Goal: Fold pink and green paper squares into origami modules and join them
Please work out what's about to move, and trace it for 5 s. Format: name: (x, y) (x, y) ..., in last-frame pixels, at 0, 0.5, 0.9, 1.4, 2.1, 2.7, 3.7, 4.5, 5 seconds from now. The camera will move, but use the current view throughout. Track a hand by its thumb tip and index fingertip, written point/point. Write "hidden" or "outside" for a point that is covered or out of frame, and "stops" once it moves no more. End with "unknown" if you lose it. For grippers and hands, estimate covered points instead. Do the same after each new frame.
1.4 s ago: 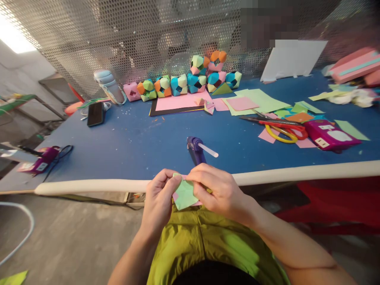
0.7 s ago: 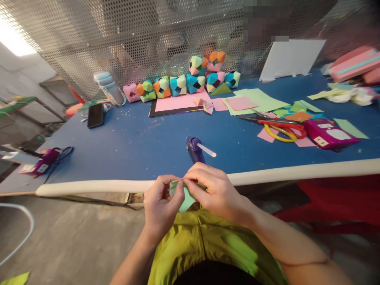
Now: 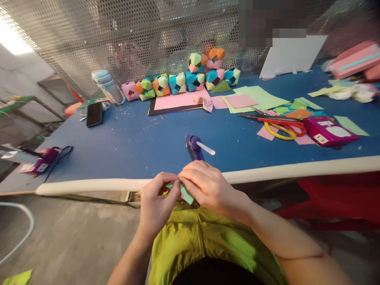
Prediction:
green and pink origami module: (185, 192) (181, 183) (181, 184) (181, 185) (174, 176) (163, 169) (164, 169) (163, 172) (176, 184)
purple hot glue gun: (194, 148) (194, 148) (194, 148) (194, 148) (194, 147) (188, 172) (187, 174) (194, 149) (195, 151)
left hand: (177, 182)/(178, 185) (178, 177)/(176, 173) (176, 174)/(176, 176) (176, 175)/(178, 174) (170, 167)/(170, 170) (163, 162)/(162, 169) (163, 163)/(164, 168) (159, 165)/(160, 167) (173, 173)/(174, 178)
right hand: (185, 180)/(180, 181) (189, 175)/(185, 181) (189, 174)/(184, 176) (188, 175)/(188, 184) (190, 154)/(194, 153) (188, 179)/(190, 181) (189, 181)/(191, 182) (190, 155)/(196, 158) (209, 166)/(209, 169)

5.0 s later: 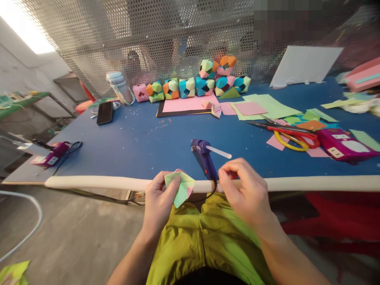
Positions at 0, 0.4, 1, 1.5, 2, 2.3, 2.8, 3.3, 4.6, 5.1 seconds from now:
green and pink origami module: (182, 187) (190, 196) (191, 197) (193, 203) (196, 204) (196, 205) (196, 204) (198, 203) (198, 202) (194, 198)
left hand: (179, 175)/(180, 181) (186, 183)/(188, 183) (184, 181)/(186, 184) (189, 182)/(190, 189) (189, 185)/(194, 189) (193, 187)/(193, 189) (191, 185)/(192, 189) (192, 186)/(193, 189) (193, 185)/(194, 189) (186, 182)/(189, 186)
right hand: (218, 171)/(217, 174) (195, 180)/(192, 186) (195, 182)/(193, 184) (203, 191)/(193, 193) (199, 187)/(196, 189) (201, 186)/(199, 194) (200, 189)/(196, 191) (203, 187)/(198, 192) (203, 185)/(197, 191) (201, 186)/(195, 177)

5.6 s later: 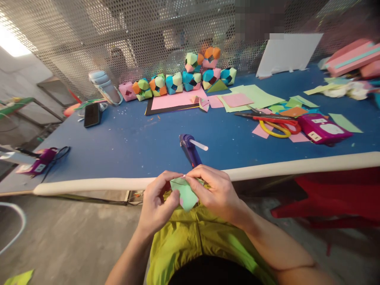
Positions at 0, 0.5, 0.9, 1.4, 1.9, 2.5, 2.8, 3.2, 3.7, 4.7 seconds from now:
green and pink origami module: (185, 193) (185, 194) (178, 189) (193, 190) (226, 120) (215, 114) (213, 115) (205, 109) (202, 113) (202, 113)
purple hot glue gun: (189, 149) (189, 149) (189, 149) (189, 149) (189, 149) (189, 149) (189, 149) (189, 149) (189, 149) (99, 113)
left hand: (177, 187)/(184, 179) (176, 178)/(179, 183) (167, 176)/(171, 177) (176, 185)/(181, 175) (162, 151)/(168, 152) (159, 154)/(163, 163) (155, 155)/(162, 165) (157, 157)/(163, 168) (177, 159)/(177, 162) (111, 125)/(103, 133)
right hand: (189, 177)/(186, 184) (187, 179)/(184, 179) (191, 179)/(184, 168) (209, 178)/(202, 181) (240, 108)/(237, 117) (224, 112)/(221, 116) (218, 120)/(215, 115) (205, 116)/(205, 119) (214, 122)/(207, 123) (211, 125)/(207, 128)

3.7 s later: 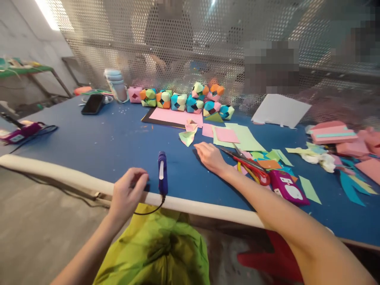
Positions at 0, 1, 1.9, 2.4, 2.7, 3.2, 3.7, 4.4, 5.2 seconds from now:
purple hot glue gun: (163, 172) (95, 107) (116, 108) (123, 109) stops
pink paper square: (227, 135) (227, 135) (227, 135) (225, 134) (225, 127) (187, 152) (186, 156) (186, 164) (185, 165)
left hand: (146, 174)/(146, 175) (101, 121)/(91, 126) unknown
right hand: (198, 148)/(193, 147) (194, 150)/(191, 152) (195, 149)/(192, 149) (222, 138)/(221, 142) (230, 131)/(227, 134) (182, 164)/(186, 167) (191, 148)/(192, 146) (193, 156)/(189, 159) (189, 165)/(181, 165)

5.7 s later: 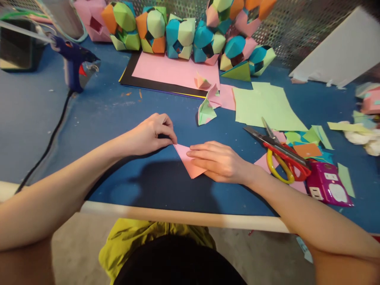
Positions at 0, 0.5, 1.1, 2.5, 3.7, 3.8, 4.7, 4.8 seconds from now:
left hand: (173, 141)/(175, 145) (174, 141)/(175, 145) (178, 141)/(175, 144) (173, 137)/(172, 141) (185, 165)/(183, 164) (187, 164)/(186, 161) (186, 166)/(185, 160) (185, 165)/(182, 159)
right hand: (201, 165)/(191, 164) (200, 167)/(191, 165) (198, 179)/(191, 170) (195, 183)/(193, 168) (195, 182)/(194, 168) (196, 181)/(194, 168) (197, 179)/(198, 165) (201, 179)/(206, 168)

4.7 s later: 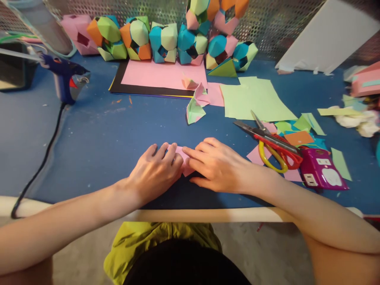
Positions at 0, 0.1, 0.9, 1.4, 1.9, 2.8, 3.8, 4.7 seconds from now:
pink paper square: (185, 159) (186, 159) (186, 157) (185, 155) (185, 146) (179, 154) stops
left hand: (178, 165)/(178, 160) (178, 165)/(175, 159) (168, 147)/(164, 150) (176, 151)/(180, 149) (174, 141)/(171, 138) (161, 138)/(166, 142) (159, 139)/(167, 143) (153, 133)/(160, 138)
right hand: (191, 177)/(191, 164) (195, 176)/(199, 166) (220, 154)/(231, 157) (198, 143)/(195, 139) (196, 141)/(200, 119) (189, 160)/(178, 159) (191, 161)/(181, 163) (190, 162)/(183, 165)

